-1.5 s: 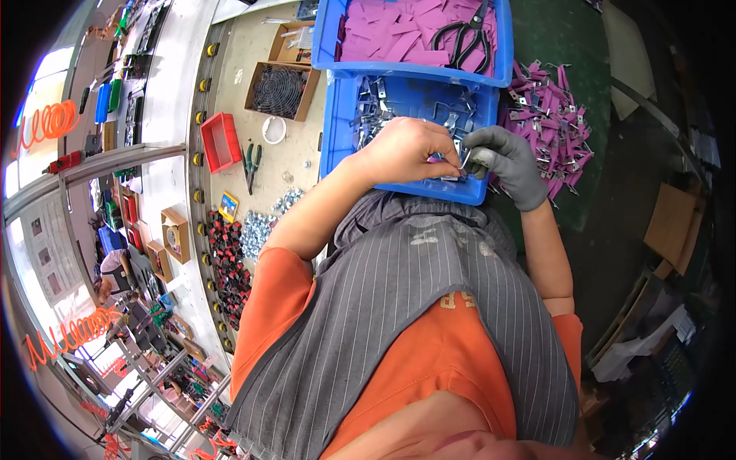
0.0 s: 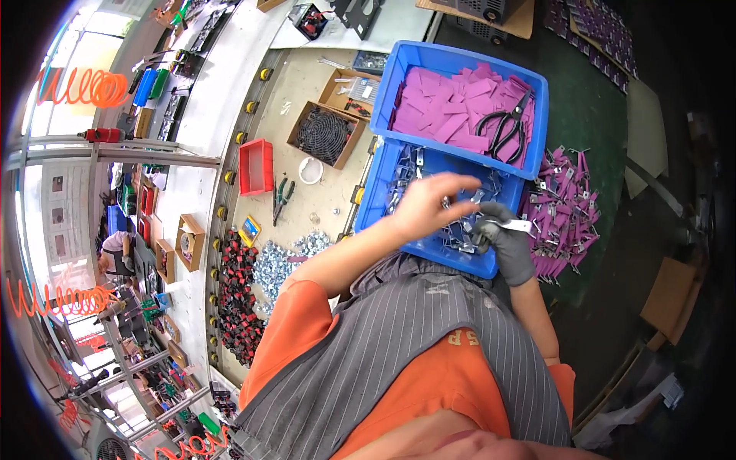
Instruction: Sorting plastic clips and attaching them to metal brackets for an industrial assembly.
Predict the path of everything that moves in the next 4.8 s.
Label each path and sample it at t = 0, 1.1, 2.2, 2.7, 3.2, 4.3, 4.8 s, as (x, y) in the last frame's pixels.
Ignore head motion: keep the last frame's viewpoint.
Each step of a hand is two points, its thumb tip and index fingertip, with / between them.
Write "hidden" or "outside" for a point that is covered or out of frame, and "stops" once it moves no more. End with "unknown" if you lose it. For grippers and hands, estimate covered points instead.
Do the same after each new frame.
bent metal bracket: (513, 225) (498, 217) (492, 250) (564, 205) hidden hidden hidden
pink plastic sleeve: hidden (467, 191) (471, 247) hidden hidden hidden hidden
left hand: (474, 207)/(476, 186) (467, 194)/(459, 187) (469, 258)/(474, 242) (419, 198)/(423, 183) (421, 191)/(418, 184) (436, 103)/(427, 98) (442, 107)/(439, 103)
right hand: (487, 226)/(481, 210) (525, 262)/(515, 252) (506, 252)/(501, 227) (569, 210)/(571, 201) (527, 220)/(528, 204) (487, 229)/(481, 221) (480, 239)/(474, 217)

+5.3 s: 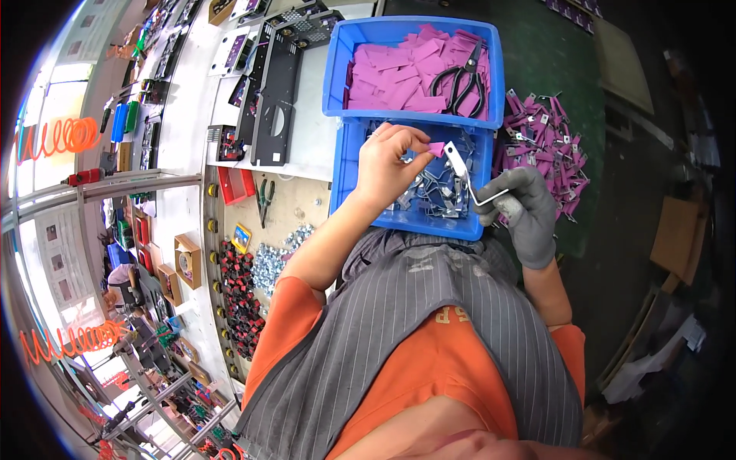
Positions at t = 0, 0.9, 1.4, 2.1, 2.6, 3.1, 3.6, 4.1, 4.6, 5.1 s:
pink plastic sleeve: (436, 148) (442, 185) hidden hidden hidden hidden hidden hidden hidden hidden
bent metal bracket: hidden hidden hidden (442, 187) hidden hidden hidden (439, 196) (446, 190) (472, 171)
left hand: (431, 153)/(420, 150) (442, 193)/(447, 173) (386, 180)/(386, 180) (433, 178)/(436, 174) (357, 95)/(359, 95) (374, 103)/(373, 96) (394, 79)/(392, 79) (386, 75)/(381, 74) (379, 66)/(381, 64) (422, 129)/(424, 121)
right hand: (506, 196)/(502, 184) (474, 181)/(466, 173) (573, 144)/(573, 129) (455, 198)/(439, 177) (438, 206)/(433, 201) (405, 187)/(393, 176) (404, 178)/(402, 165) (443, 211)/(443, 190) (458, 198)/(452, 187) (496, 205)/(490, 197)

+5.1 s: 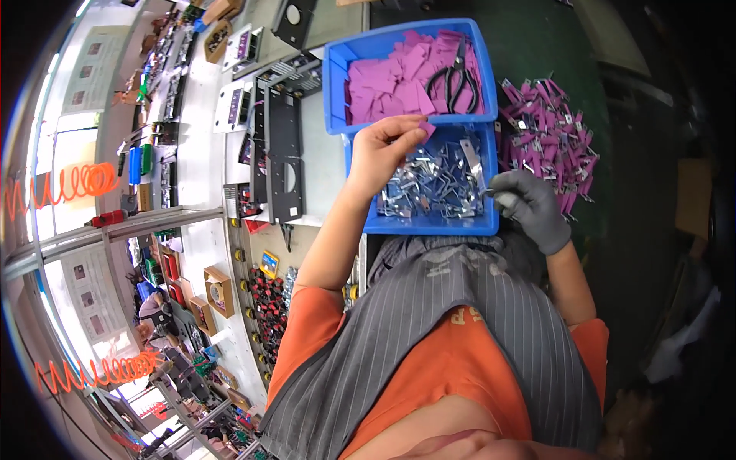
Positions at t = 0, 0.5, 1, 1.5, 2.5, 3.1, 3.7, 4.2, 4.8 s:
bent metal bracket: (475, 168) (462, 191) (467, 214) (478, 157) hidden hidden hidden hidden hidden
pink plastic sleeve: (425, 130) (438, 165) (443, 197) (475, 154) hidden hidden hidden hidden hidden
bent metal bracket: hidden hidden hidden hidden (456, 195) (462, 178) (463, 174) (471, 174) (463, 195)
pink plastic sleeve: hidden hidden hidden hidden hidden hidden (391, 77) (426, 152) (439, 183)
left hand: (420, 135)/(422, 128) (435, 168)/(426, 166) (447, 201)/(456, 185) (423, 171)/(417, 146) (444, 199)/(442, 184) (393, 92)/(390, 79) (397, 79)/(396, 75) (428, 155)/(420, 152) (445, 188)/(445, 172)
right hand: (504, 197)/(497, 190) (504, 221)/(495, 212) (514, 217)/(499, 214) (510, 174)/(507, 164) (476, 189)/(464, 178) (483, 183)/(475, 179) (486, 180)/(477, 174) (512, 181)/(504, 157) (496, 186)/(478, 173)

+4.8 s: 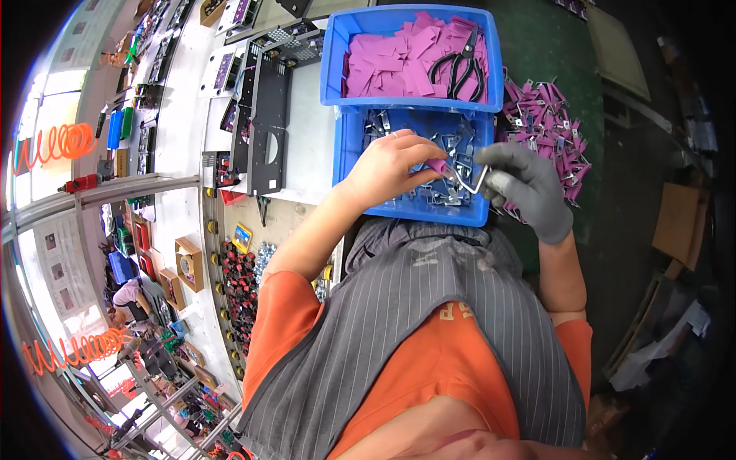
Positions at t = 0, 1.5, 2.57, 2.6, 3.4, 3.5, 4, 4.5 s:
bent metal bracket: hidden (431, 171) (453, 177) (454, 177) (470, 176) (477, 181) (476, 189) (476, 187)
pink plastic sleeve: hidden hidden (374, 48) (377, 48) (445, 153) (444, 160) (446, 180) (456, 190)
left hand: (442, 173)/(445, 156) (430, 183)/(427, 175) (377, 59)/(380, 53) (379, 55)/(381, 51) (440, 155)/(437, 146) (445, 168)/(449, 150) (449, 190)/(459, 163) (452, 198)/(470, 151)
right hand: (498, 178)/(482, 162) (465, 182)/(459, 142) (472, 175)/(460, 171) (471, 175)/(459, 169) (502, 191)/(490, 175) (510, 186)/(496, 170) (501, 183)/(489, 167) (495, 174)/(480, 164)

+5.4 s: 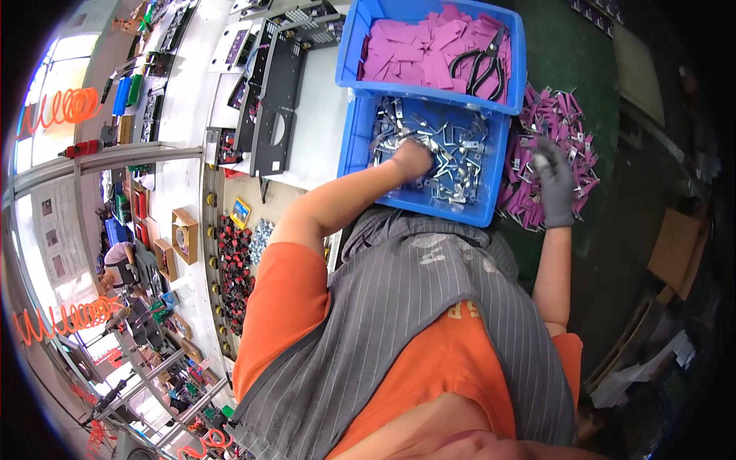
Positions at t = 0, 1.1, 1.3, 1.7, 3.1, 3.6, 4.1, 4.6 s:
bent metal bracket: hidden (463, 155) (464, 159) (464, 159) (483, 159) hidden hidden hidden
pink plastic sleeve: hidden hidden hidden (426, 48) (466, 159) hidden hidden hidden
bent metal bracket: hidden hidden hidden hidden hidden hidden (467, 156) (483, 146)
left hand: (420, 165)/(418, 165) (433, 79)/(425, 78) (440, 69)/(420, 66) (435, 56)/(427, 58) (471, 173)/(477, 154) (443, 142)/(448, 140) (459, 153)/(455, 156) (474, 160)/(473, 168)
right hand: (541, 157)/(542, 138) (480, 170)/(475, 165) (476, 174)/(472, 169) (478, 171)/(471, 165) (500, 159)/(494, 141) (560, 155)/(565, 138) (510, 167)/(511, 148) (498, 178)/(493, 167)

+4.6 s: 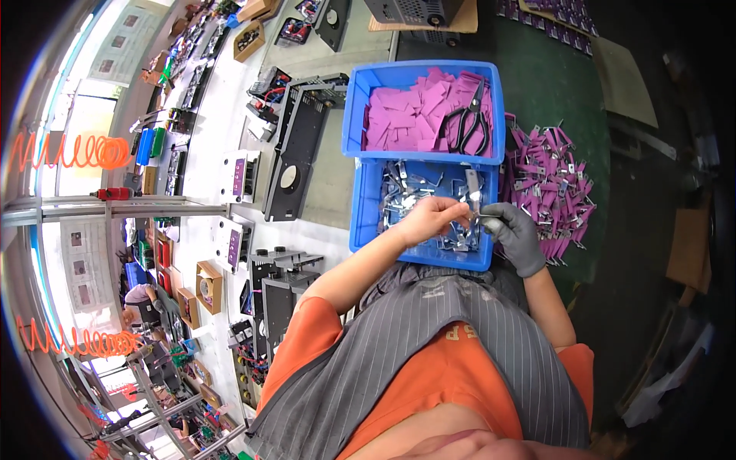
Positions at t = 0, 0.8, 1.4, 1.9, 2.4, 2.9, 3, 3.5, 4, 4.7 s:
bent metal bracket: (474, 198) (479, 220) (459, 227) (459, 227) hidden hidden hidden hidden hidden hidden
pink plastic sleeve: hidden (435, 133) (440, 203) (446, 230) hidden hidden hidden hidden hidden hidden
bent metal bracket: hidden hidden hidden hidden hidden hidden (446, 213) (466, 228) (473, 220) (448, 223)
pink plastic sleeve: hidden hidden hidden hidden hidden hidden hidden hidden (431, 141) (440, 201)
left hand: (467, 212)/(468, 219) (432, 137)/(427, 133) (443, 207)/(436, 199) (451, 239)/(454, 227) (425, 208)/(429, 202) (439, 193)/(438, 189) (453, 221)/(455, 217) (425, 126)/(434, 118) (426, 150)/(423, 145) (437, 204)/(430, 200)
right hand: (489, 225)/(485, 216) (496, 230)/(492, 212) (493, 234)/(482, 222) (472, 218)/(463, 203) (555, 189)/(559, 167) (499, 217)/(496, 199) (492, 220)/(488, 202) (483, 225)/(473, 216) (495, 219)/(486, 208) (486, 241)/(471, 231)

